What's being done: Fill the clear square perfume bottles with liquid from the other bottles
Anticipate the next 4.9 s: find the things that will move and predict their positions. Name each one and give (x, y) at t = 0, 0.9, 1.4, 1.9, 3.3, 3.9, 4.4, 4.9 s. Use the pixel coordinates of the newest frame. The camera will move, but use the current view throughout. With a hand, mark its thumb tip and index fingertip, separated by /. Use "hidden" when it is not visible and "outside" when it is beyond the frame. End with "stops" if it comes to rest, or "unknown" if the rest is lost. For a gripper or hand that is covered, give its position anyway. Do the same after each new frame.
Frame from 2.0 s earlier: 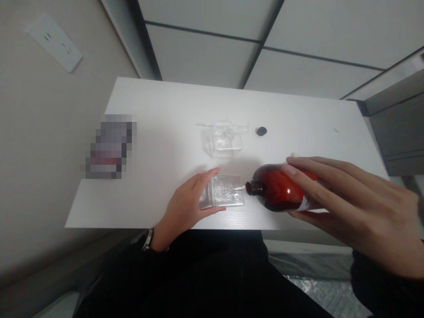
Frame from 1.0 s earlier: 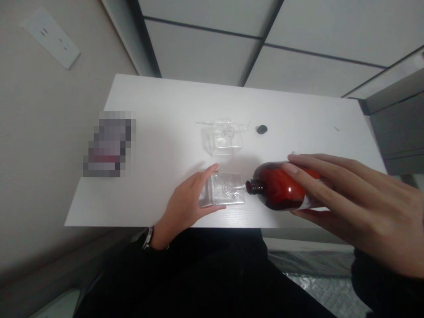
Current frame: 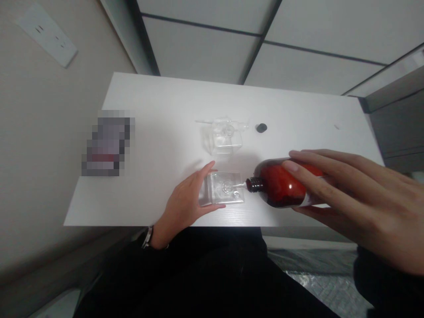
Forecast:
amber bottle: (288, 183) (289, 182) (290, 181) (285, 182) (316, 207) (287, 184) (278, 177) (277, 179)
clear square perfume bottle: (223, 137) (223, 137) (223, 137) (223, 137) (233, 152) (226, 174) (235, 182) (237, 182)
left hand: (222, 207)/(215, 162) (222, 206)/(215, 163) (222, 206)/(215, 163) (223, 206)/(217, 165) (225, 160)/(227, 134) (216, 191)/(221, 158) (223, 204)/(229, 159) (219, 197)/(232, 157)
right hand: (296, 188)/(287, 165) (302, 187)/(287, 167) (304, 190)/(292, 166) (292, 188)/(288, 160) (301, 218)/(326, 188) (278, 196)/(296, 167) (279, 181)/(284, 158) (280, 183)/(280, 161)

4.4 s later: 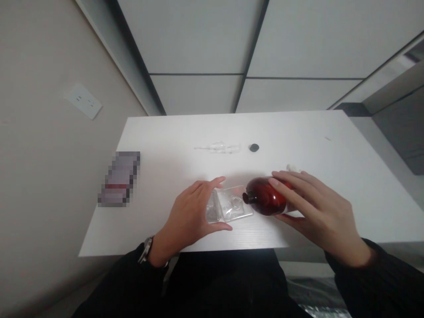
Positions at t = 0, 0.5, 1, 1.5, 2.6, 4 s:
amber bottle: (270, 196) (269, 198) (267, 197) (267, 196) (273, 192) (282, 192)
left hand: (225, 226)/(224, 182) (221, 219)/(226, 180) stops
right hand: (274, 199)/(269, 179) (276, 201)/(265, 182) (278, 198)/(261, 184) (280, 198)/(259, 184) (289, 192)/(262, 183) (289, 191)/(264, 184)

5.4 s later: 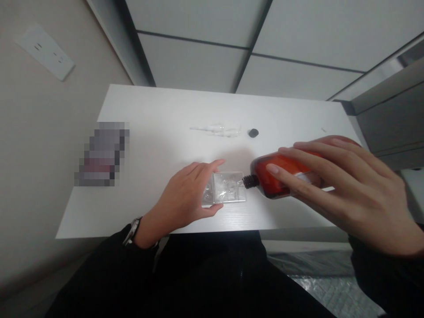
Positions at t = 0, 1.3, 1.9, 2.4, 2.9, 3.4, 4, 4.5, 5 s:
amber bottle: (295, 171) (298, 168) (292, 165) (289, 163) (287, 165) (266, 179) (251, 161) stops
clear square perfume bottle: (229, 187) (229, 187) (228, 188) (228, 188) (228, 188) (225, 186) (215, 166) stops
left hand: (216, 200)/(224, 164) (217, 201)/(223, 163) (218, 201)/(223, 163) (219, 202)/(222, 161) (219, 202)/(222, 162) (213, 200)/(220, 163) (202, 178)/(207, 140) (205, 155)/(204, 113) (207, 132)/(209, 128)
right hand: (303, 174)/(267, 168) (303, 173)/(262, 172) (306, 174)/(257, 172) (300, 176)/(247, 181) (299, 179)/(245, 185) (278, 183)/(259, 169) (240, 178)/(254, 141) (292, 151)/(277, 135) (231, 137)/(228, 130)

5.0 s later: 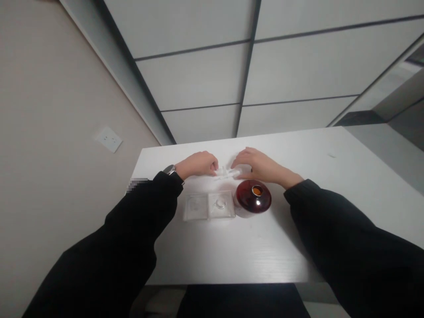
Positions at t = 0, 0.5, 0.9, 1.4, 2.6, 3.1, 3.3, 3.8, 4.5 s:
black screw cap: (256, 171) (256, 171) (256, 171) hidden (276, 183) (265, 191) (261, 192) stops
white pump head with tube: (217, 170) (173, 192) (189, 197) (194, 203) stops
white pump head with tube: (234, 172) (253, 167) (237, 184) (221, 201) stops
left hand: (215, 175)/(216, 172) (182, 198)/(177, 191) (190, 205)/(188, 197) (207, 222)/(201, 192) (205, 217)/(202, 190) (203, 220)/(199, 192) (204, 219)/(199, 192) (206, 218)/(202, 191) (207, 218)/(202, 191)
right hand: (235, 178)/(232, 172) (249, 174)/(248, 166) (231, 195)/(239, 188) (213, 195)/(232, 185) (267, 192)/(269, 172) (251, 198)/(259, 187) (251, 199)/(254, 187) (252, 200)/(257, 185) (252, 205)/(247, 186)

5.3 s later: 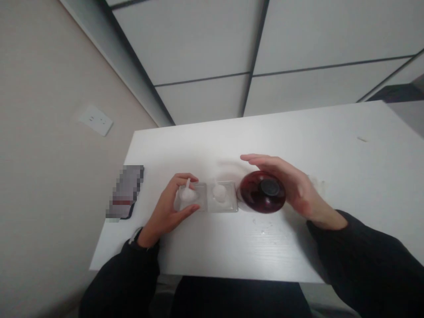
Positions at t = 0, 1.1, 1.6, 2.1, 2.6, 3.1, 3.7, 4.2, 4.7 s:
amber bottle: (262, 192) (262, 192) (262, 192) (262, 192) (262, 192) (262, 192) (262, 192) (262, 192) (259, 200)
white pump head with tube: (188, 193) (174, 183) (162, 173) (194, 153) (199, 158) stops
white pump head with tube: (220, 191) (220, 191) (220, 191) (220, 191) (216, 192) (204, 171) (210, 147) (212, 161) (212, 161)
left hand: (200, 205)/(194, 190) (177, 195)/(164, 163) (165, 181)/(151, 156) (204, 148)/(199, 141) (223, 205)/(228, 190) (217, 190)/(209, 167) (217, 151)/(216, 144) (237, 152)/(240, 140) (274, 201)/(290, 201)
right hand: (305, 214)/(251, 165) (298, 150)/(272, 150) (296, 152)/(273, 151) (290, 152)/(270, 150) (290, 149)/(270, 150) (287, 150)/(270, 150) (277, 151)/(268, 148) (280, 162)/(262, 157) (275, 213)/(246, 179)

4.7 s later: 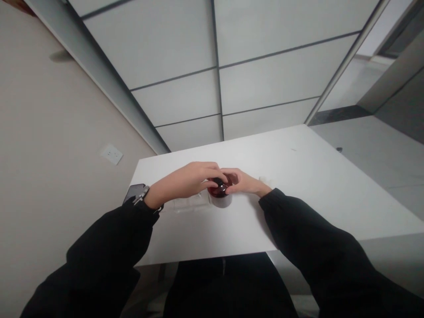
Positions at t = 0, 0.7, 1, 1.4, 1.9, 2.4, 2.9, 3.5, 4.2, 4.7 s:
amber bottle: (221, 193) (220, 193) (221, 196) (219, 193) (219, 190) (222, 192) (223, 210) (217, 221) stops
clear square perfume bottle: (182, 203) (182, 203) (182, 203) (182, 203) (182, 203) (182, 203) (180, 203) (171, 227) (178, 224) (181, 225)
black screw cap: (218, 182) (217, 180) (220, 182) (215, 154) (221, 168) stops
left hand: (218, 185)/(227, 185) (222, 187)/(223, 180) (227, 188)/(220, 182) (218, 161)/(221, 156) (226, 173)/(227, 168) (206, 168)/(210, 156) (185, 213)/(177, 193) (176, 242)/(165, 210) (183, 242)/(179, 200) (184, 240)/(184, 197)
right hand: (223, 194)/(210, 179) (223, 199)/(209, 182) (224, 198)/(220, 188) (224, 199)/(209, 181) (222, 199)/(208, 181) (226, 204)/(210, 184) (234, 222)/(211, 203) (229, 234)/(203, 212) (227, 237)/(202, 208) (225, 236)/(202, 208)

